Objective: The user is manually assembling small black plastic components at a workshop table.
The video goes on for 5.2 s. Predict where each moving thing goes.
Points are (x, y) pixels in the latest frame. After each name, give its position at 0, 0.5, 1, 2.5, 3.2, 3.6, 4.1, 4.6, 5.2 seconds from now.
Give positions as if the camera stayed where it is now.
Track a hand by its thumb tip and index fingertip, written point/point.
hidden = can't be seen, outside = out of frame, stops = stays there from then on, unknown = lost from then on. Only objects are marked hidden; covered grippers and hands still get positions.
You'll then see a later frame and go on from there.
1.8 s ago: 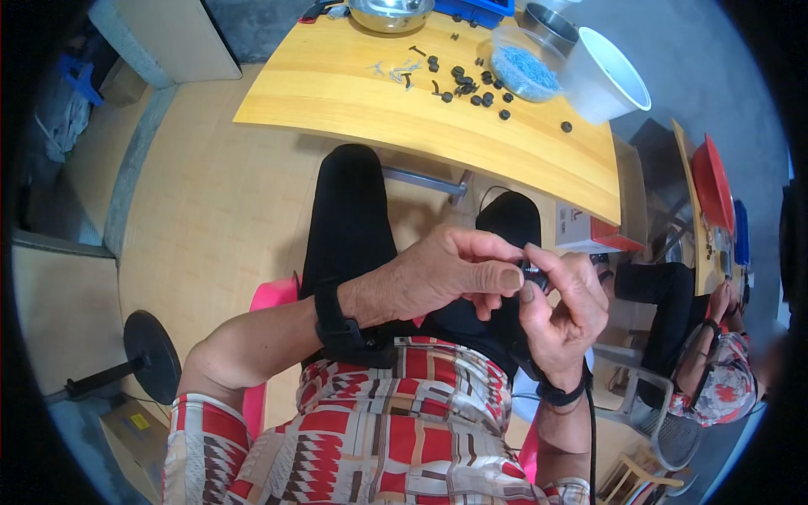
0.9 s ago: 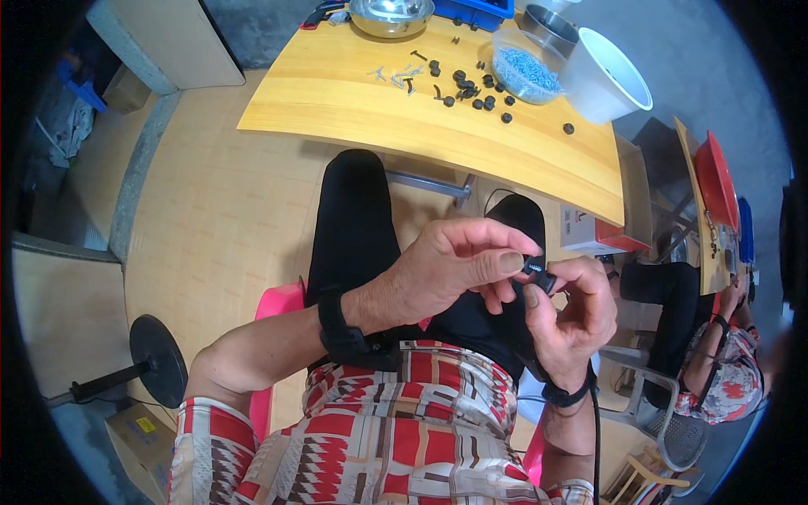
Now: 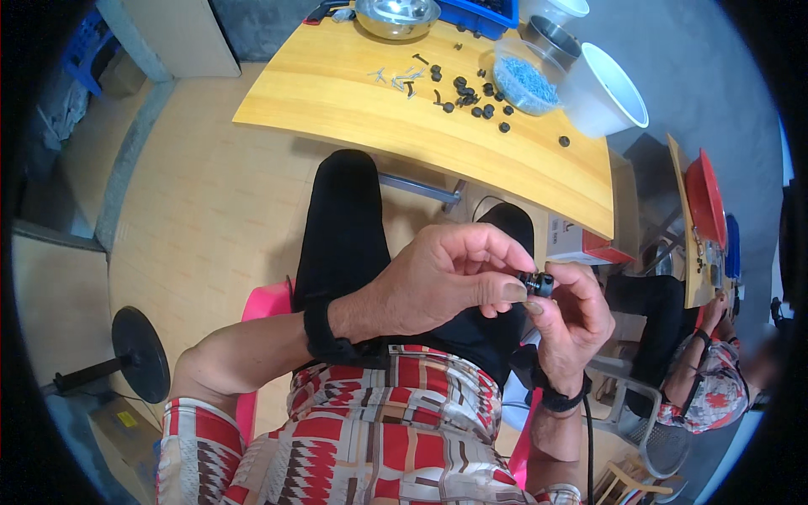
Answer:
black plastic cap housing: (544, 285) (550, 281) (542, 288) (544, 296) (545, 297) (549, 297) (536, 282) (520, 273) (530, 273)
left hand: (515, 291)/(523, 270) (514, 291)/(521, 268) (514, 304)/(521, 280) (517, 310)/(527, 282) (519, 321)/(526, 287) (520, 320)/(527, 289) (514, 298)/(520, 275) (498, 267)/(507, 265) (512, 273)/(509, 279)
right hand: (520, 300)/(549, 267) (532, 299)/(550, 263) (522, 302)/(547, 268) (534, 312)/(553, 280) (538, 316)/(547, 281) (543, 313)/(550, 278) (520, 308)/(542, 268) (510, 284)/(531, 252) (515, 285)/(533, 253)

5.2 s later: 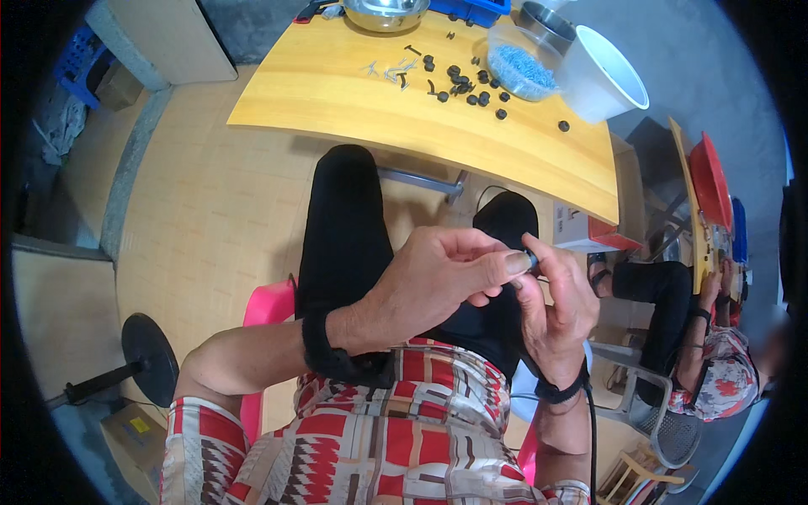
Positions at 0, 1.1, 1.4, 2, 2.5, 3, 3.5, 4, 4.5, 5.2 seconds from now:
black plastic cap housing: (532, 260) (519, 262) (518, 255) (526, 258) (547, 253) (547, 262) (548, 257) (556, 256) (560, 247) (552, 250)
black plastic disc with blue pin: hidden hidden hidden (513, 262) (521, 248) (519, 252) (527, 250) (538, 256) (534, 245) (535, 249)
left hand: (512, 261)/(510, 267) (507, 248)/(506, 258) (506, 245)/(511, 255) (503, 249)/(510, 256) (502, 247)/(517, 236) (500, 242)/(526, 234) (511, 247)/(530, 238) (526, 263)/(533, 248) (525, 259)/(532, 235) (524, 256)/(531, 239)
right hand: (516, 273)/(533, 239) (511, 277)/(519, 251) (514, 266)/(511, 242) (531, 263)/(515, 252) (539, 272)/(550, 237) (532, 281)/(550, 246) (536, 278)/(556, 241) (544, 277)/(564, 238) (573, 264)/(554, 224) (554, 274)/(548, 232)

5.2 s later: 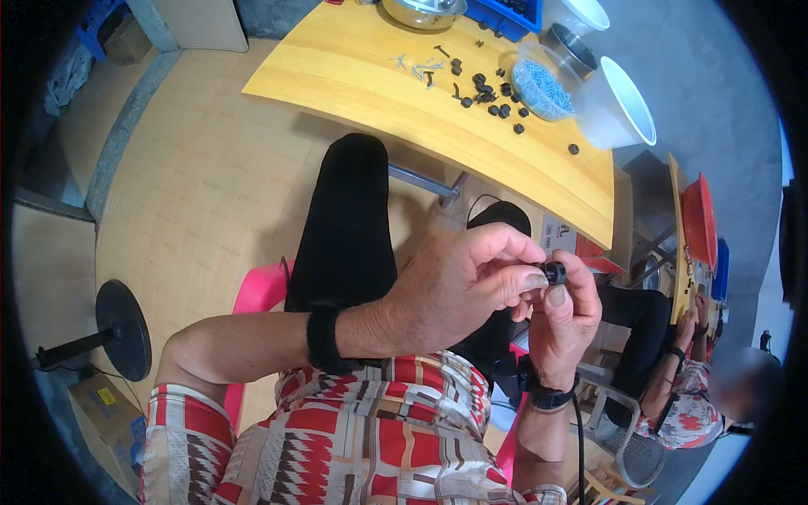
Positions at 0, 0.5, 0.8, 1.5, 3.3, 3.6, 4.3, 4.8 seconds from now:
black plastic cap housing: (555, 273) (555, 288) (560, 297) (539, 273) (548, 278) (547, 275) hidden hidden
black plastic disc with blue pin: (543, 270) (544, 285) (548, 295) (531, 271) (539, 279) (539, 276) hidden hidden
left hand: (533, 277)/(540, 260) (528, 291)/(535, 269) (533, 308)/(541, 277) (523, 277)/(528, 262) (524, 289)/(527, 271) (525, 286)/(529, 271) (490, 243)/(491, 247) (469, 212)/(471, 218)
right hand: (556, 296)/(553, 254) (545, 309)/(558, 270) (549, 317)/(563, 280) (518, 296)/(552, 255) (524, 292)/(547, 260) (530, 287)/(551, 255) (649, 124)/(661, 122) (582, 123)/(583, 111)

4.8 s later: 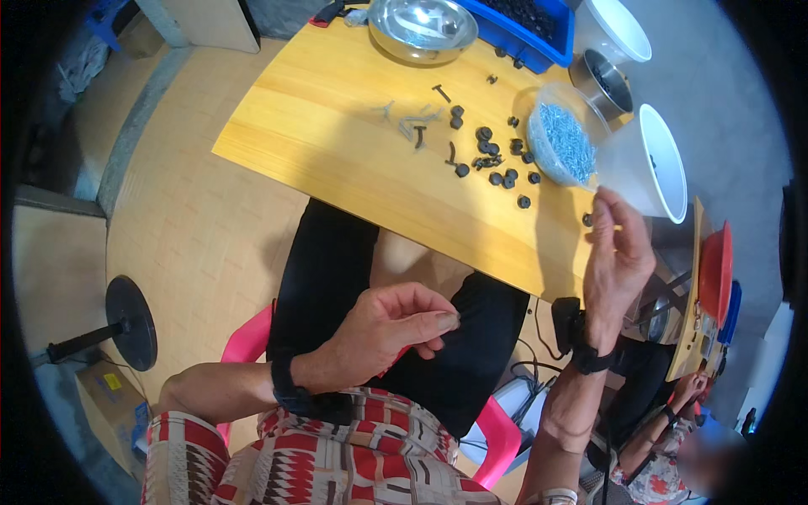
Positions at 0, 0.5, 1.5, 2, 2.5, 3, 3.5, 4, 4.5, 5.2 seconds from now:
black plastic cap housing: (528, 157) (528, 160) (493, 189) (470, 207) (441, 225) (437, 199) (433, 174) (429, 152) stops
small black plastic disc: hidden hidden hidden hidden (468, 232) (519, 220) (522, 220) (486, 229) (449, 237) (455, 251)
left hand: (443, 318)/(447, 318) (445, 306)/(451, 306) (453, 196)/(475, 206) (452, 201)/(465, 210) (440, 219)/(443, 229) (448, 179)/(442, 168) (435, 163)/(437, 144) (479, 257)/(488, 254) (450, 248)/(455, 221) (449, 269)/(456, 243)
right hand: (604, 206)/(608, 191) (540, 176)/(539, 164) (468, 216)/(478, 182) (477, 226)/(482, 205) (487, 235)/(480, 214) (519, 229)/(521, 209) (522, 231)/(531, 205) (484, 270)/(501, 237) (537, 205)/(540, 190) (571, 153)/(571, 144)

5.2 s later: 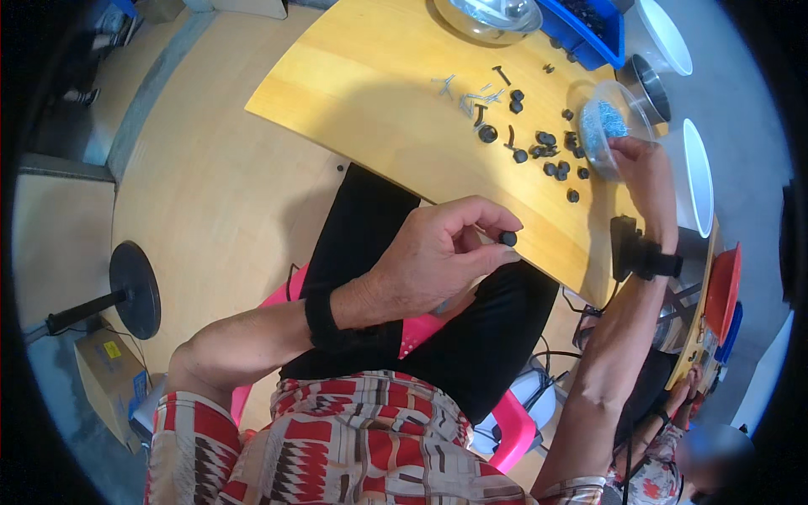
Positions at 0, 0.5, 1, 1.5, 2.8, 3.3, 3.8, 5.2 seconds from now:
small black plastic disc: (508, 237) (516, 242) (513, 236) (523, 257) (521, 268) (526, 277) hidden (498, 214)
small light blue pin: hidden hidden hidden (554, 252) (533, 279) (522, 285) hidden (504, 218)
left hand: (501, 255)/(508, 229) (509, 260)/(518, 238) (500, 232)/(519, 226) (511, 254)/(525, 249) (510, 264)/(523, 260) (514, 280)/(526, 269) (513, 267)/(524, 267) (479, 212)/(497, 205)
right hand: (614, 152)/(613, 143) (623, 142)/(622, 141) (603, 207)/(596, 189) (571, 259)/(561, 241) (544, 289)/(543, 278) (533, 286)/(542, 277) (536, 264)/(537, 261) (522, 213)/(521, 207)

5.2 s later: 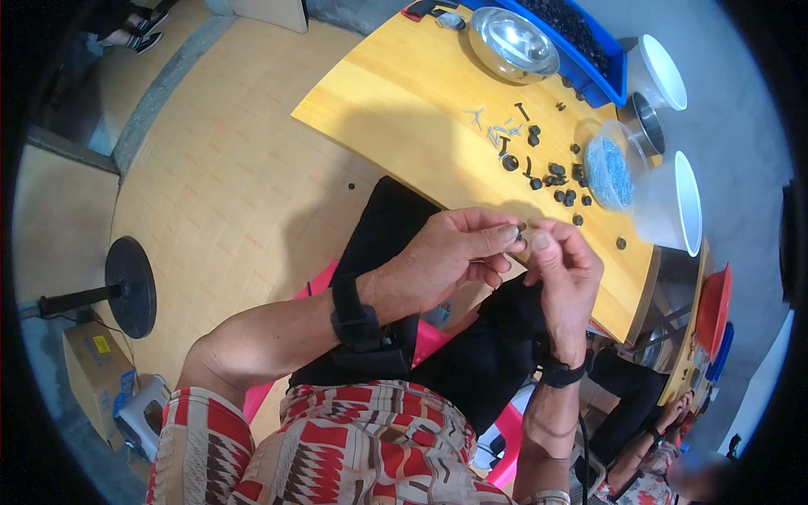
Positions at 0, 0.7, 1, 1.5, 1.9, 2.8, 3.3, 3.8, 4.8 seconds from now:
black plastic cap housing: (510, 163) (513, 162) (547, 200) (555, 296) (558, 313) (556, 339) stops
small black plastic disc: (520, 232) (514, 210) (514, 220) (532, 279) (537, 300) (542, 326) (541, 329) (544, 322) (547, 336)
small light blue pin: (525, 236) (521, 208) (521, 220) (538, 283) (545, 305) (549, 328) (547, 331) (552, 324) hidden
left hand: (506, 230)/(518, 224) (497, 206)/(514, 201) (499, 215)/(516, 212) (519, 272)/(535, 266) (529, 307)/(543, 291) (533, 333)/(544, 316) (530, 337)/(542, 320) (536, 324)/(548, 315) (540, 339)/(550, 328)
right hand: (541, 232)/(539, 227) (523, 172)/(528, 158) (549, 211)/(556, 195) (540, 308)/(557, 284) (544, 324)/(567, 302) (538, 350)/(564, 331) (538, 342)/(566, 327) (544, 347)/(569, 328) (540, 352)/(566, 328)

